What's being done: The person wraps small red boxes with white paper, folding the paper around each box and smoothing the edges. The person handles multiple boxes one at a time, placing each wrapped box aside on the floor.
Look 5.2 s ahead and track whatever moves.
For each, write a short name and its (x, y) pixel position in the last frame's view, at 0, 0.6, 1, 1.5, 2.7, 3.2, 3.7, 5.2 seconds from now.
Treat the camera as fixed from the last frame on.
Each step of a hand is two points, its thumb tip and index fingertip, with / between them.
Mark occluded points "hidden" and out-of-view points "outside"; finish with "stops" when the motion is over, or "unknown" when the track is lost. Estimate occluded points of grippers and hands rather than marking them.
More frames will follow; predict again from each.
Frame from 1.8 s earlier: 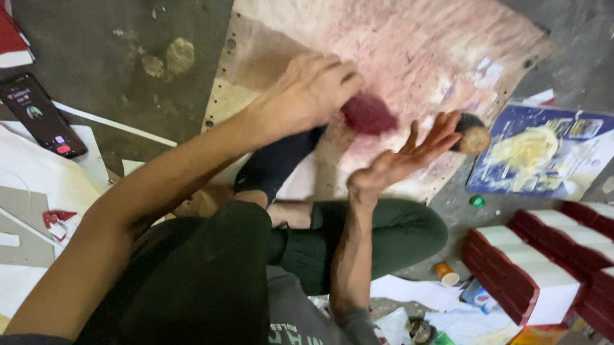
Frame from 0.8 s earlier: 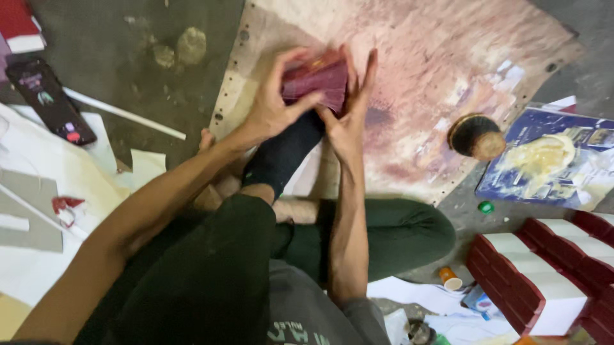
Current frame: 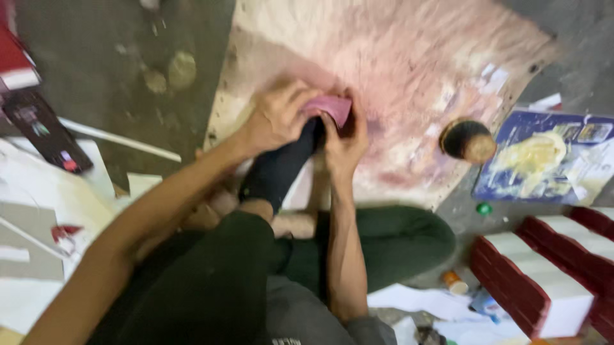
stack of dark red paper cartons: (327, 108) (338, 127) (328, 106) (342, 106) (337, 114) (309, 127) (306, 129) (335, 108)
left hand: (322, 109)/(325, 93) (321, 122)/(326, 107) (309, 99)/(308, 83) (329, 119)/(336, 89) (323, 116)/(337, 108) (325, 122)/(327, 115) (321, 132)/(327, 122) (319, 131)/(336, 89)
right hand: (322, 111)/(353, 87) (402, 137)/(356, 105) (326, 197)/(371, 135) (337, 121)/(396, 105) (353, 118)/(376, 97) (348, 114)/(350, 95) (340, 119)/(338, 101) (337, 119)/(376, 87)

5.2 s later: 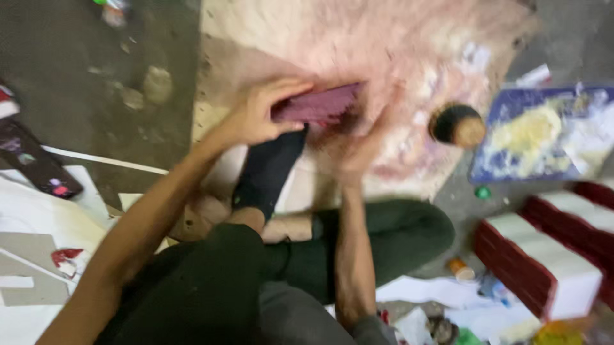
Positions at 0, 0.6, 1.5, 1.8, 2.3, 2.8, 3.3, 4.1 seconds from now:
stack of dark red paper cartons: (317, 105) (306, 107) (309, 100) (309, 98) (308, 105) (308, 107) (304, 103) (305, 98)
left hand: (303, 130)/(315, 86) (311, 118)/(298, 80) (302, 97)/(298, 80) (310, 99)/(299, 81) (309, 104)/(301, 92) (304, 100)/(304, 88) (298, 99)/(296, 85) (311, 97)/(297, 82)
right hand: (317, 117)/(352, 80) (310, 143)/(362, 99) (314, 131)/(319, 110) (315, 130)/(320, 114) (302, 129)/(317, 108) (305, 132)/(358, 109) (301, 134)/(321, 106) (308, 128)/(319, 106)

